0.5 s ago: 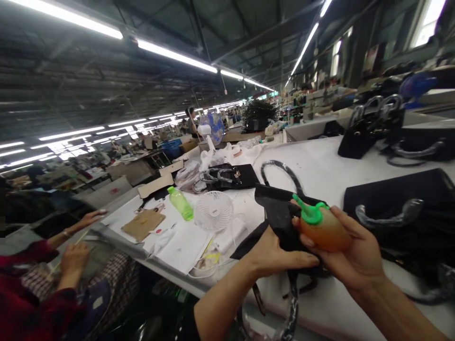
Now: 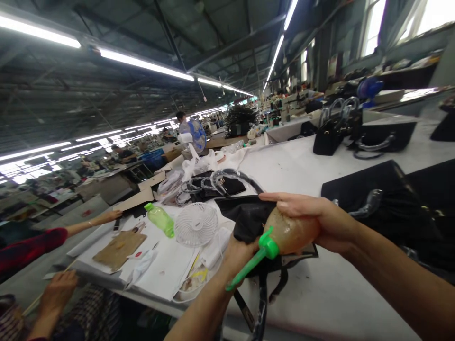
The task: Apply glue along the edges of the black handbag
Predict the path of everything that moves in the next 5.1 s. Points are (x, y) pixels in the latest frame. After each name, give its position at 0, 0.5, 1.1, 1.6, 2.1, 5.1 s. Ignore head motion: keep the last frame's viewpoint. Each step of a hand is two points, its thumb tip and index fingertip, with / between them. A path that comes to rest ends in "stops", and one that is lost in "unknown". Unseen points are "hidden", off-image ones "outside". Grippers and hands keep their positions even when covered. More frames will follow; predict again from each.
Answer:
black handbag with plastic-wrapped handles: (257, 227) (240, 227) (271, 237) (270, 230) (271, 229) (291, 281)
glue squeeze bottle with green nozzle: (290, 232) (324, 236) (333, 242) (321, 262) (327, 260) hidden
right hand: (280, 206)/(262, 198) (312, 210)/(291, 211) (322, 217)/(297, 212) (309, 234)/(287, 235) (317, 231)/(292, 226) unknown

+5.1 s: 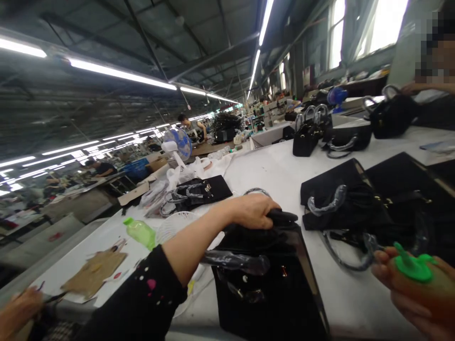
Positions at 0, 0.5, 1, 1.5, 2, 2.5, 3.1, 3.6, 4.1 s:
black handbag with plastic-wrapped handles: (267, 279) (262, 298) stops
glue squeeze bottle with green nozzle: hidden (395, 291) (365, 271) (355, 264) (351, 261) (346, 261) (349, 262) (349, 263) (343, 259)
left hand: (267, 224)/(272, 227) (280, 242)/(285, 245) (286, 247)/(290, 246) stops

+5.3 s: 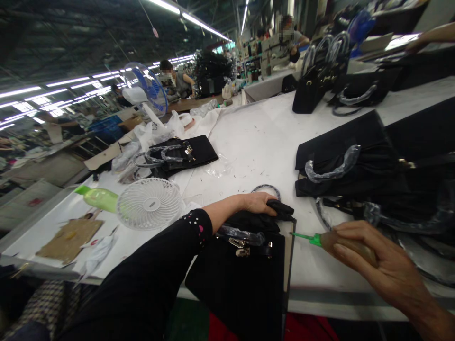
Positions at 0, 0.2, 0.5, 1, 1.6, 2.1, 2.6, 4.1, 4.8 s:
glue squeeze bottle with green nozzle: (347, 248) (345, 258) (348, 267) (348, 271) (347, 241) (354, 267) (351, 296) (354, 330) (374, 323)
right hand: (339, 250)/(339, 242) (337, 256)/(335, 249) (341, 263)/(337, 254) (338, 266)/(335, 258) (335, 239)/(336, 230) (347, 264)/(344, 253) (344, 283)/(340, 273) (348, 317)/(342, 309) (365, 312)/(360, 301)

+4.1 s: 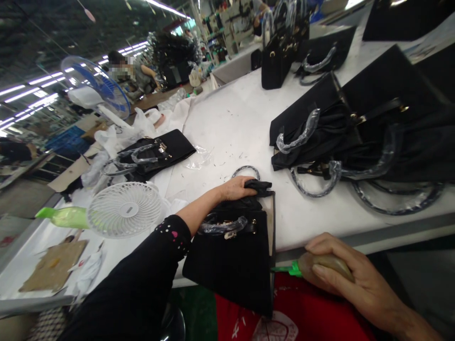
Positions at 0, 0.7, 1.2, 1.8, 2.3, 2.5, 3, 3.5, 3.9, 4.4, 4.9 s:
black handbag with plastic-wrapped handles: (232, 248) (231, 243) (231, 230) (227, 228) (214, 195) (220, 182) (226, 193) (227, 192) (226, 195) (225, 197) (227, 201)
glue squeeze bottle with green nozzle: (324, 270) (338, 260) (320, 248) (311, 223) (348, 220) (355, 213) (312, 195) (293, 179) (295, 185) (292, 179) (297, 191)
left hand: (255, 194)/(255, 192) (248, 193)/(251, 191) (239, 182)/(240, 180) (224, 193)/(224, 195) (199, 170)/(189, 178) (215, 176)/(217, 185) (224, 174)/(223, 172) (223, 173)/(225, 173) (222, 177)/(224, 178) (223, 180)/(224, 184) (221, 188)/(224, 193)
right hand: (319, 262)/(315, 256) (331, 253)/(327, 246) (314, 243)/(311, 240) (306, 221)/(304, 216) (353, 205)/(345, 201) (365, 203)/(357, 197) (308, 189)/(308, 184) (286, 177)/(288, 175) (286, 181)/(288, 182) (286, 179)/(287, 181) (287, 186)/(289, 190)

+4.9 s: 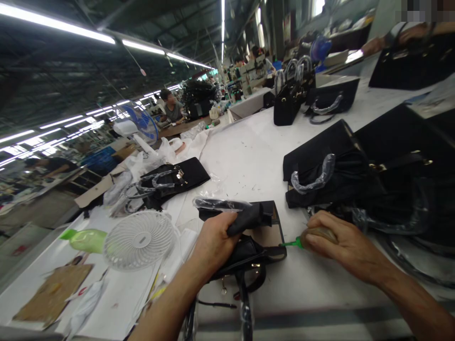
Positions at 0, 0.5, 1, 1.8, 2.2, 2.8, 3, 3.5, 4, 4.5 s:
black handbag with plastic-wrapped handles: (242, 242) (242, 251) (238, 262) (238, 272) (238, 272) (237, 275) (236, 276) (237, 277) stops
glue squeeze bottle with green nozzle: (318, 239) (322, 245) (316, 232) (328, 257) (335, 258) (338, 263) (336, 264) (340, 270) (341, 276) (349, 303)
left hand: (237, 227)/(239, 233) (235, 243)/(243, 241) (234, 256)/(242, 252) (233, 286)/(237, 291) (229, 291)/(234, 311) (230, 299)/(235, 313) (225, 301)/(232, 318) (228, 302)/(234, 320) (229, 305)/(234, 326) (228, 308)/(234, 321)
right hand: (307, 232)/(310, 236) (310, 238)/(313, 241) (308, 228)/(310, 228) (321, 253)/(319, 249) (328, 251)/(324, 244) (328, 259)/(325, 251) (327, 258)/(324, 252) (330, 262)/(325, 254) (332, 267)/(328, 261) (332, 282)/(326, 276)

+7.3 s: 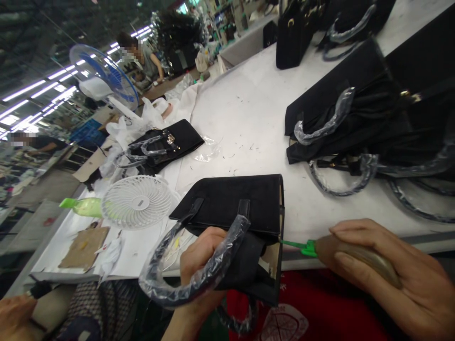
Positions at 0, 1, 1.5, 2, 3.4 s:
black handbag with plastic-wrapped handles: (235, 232) (219, 217) (235, 215) (245, 211) (239, 186)
glue squeeze bottle with green nozzle: (354, 260) hidden hidden (408, 152) hidden
left hand: (231, 248)/(232, 253) (189, 201)/(187, 192) (212, 194)/(227, 187) (219, 231)/(195, 241) (206, 219)/(209, 220)

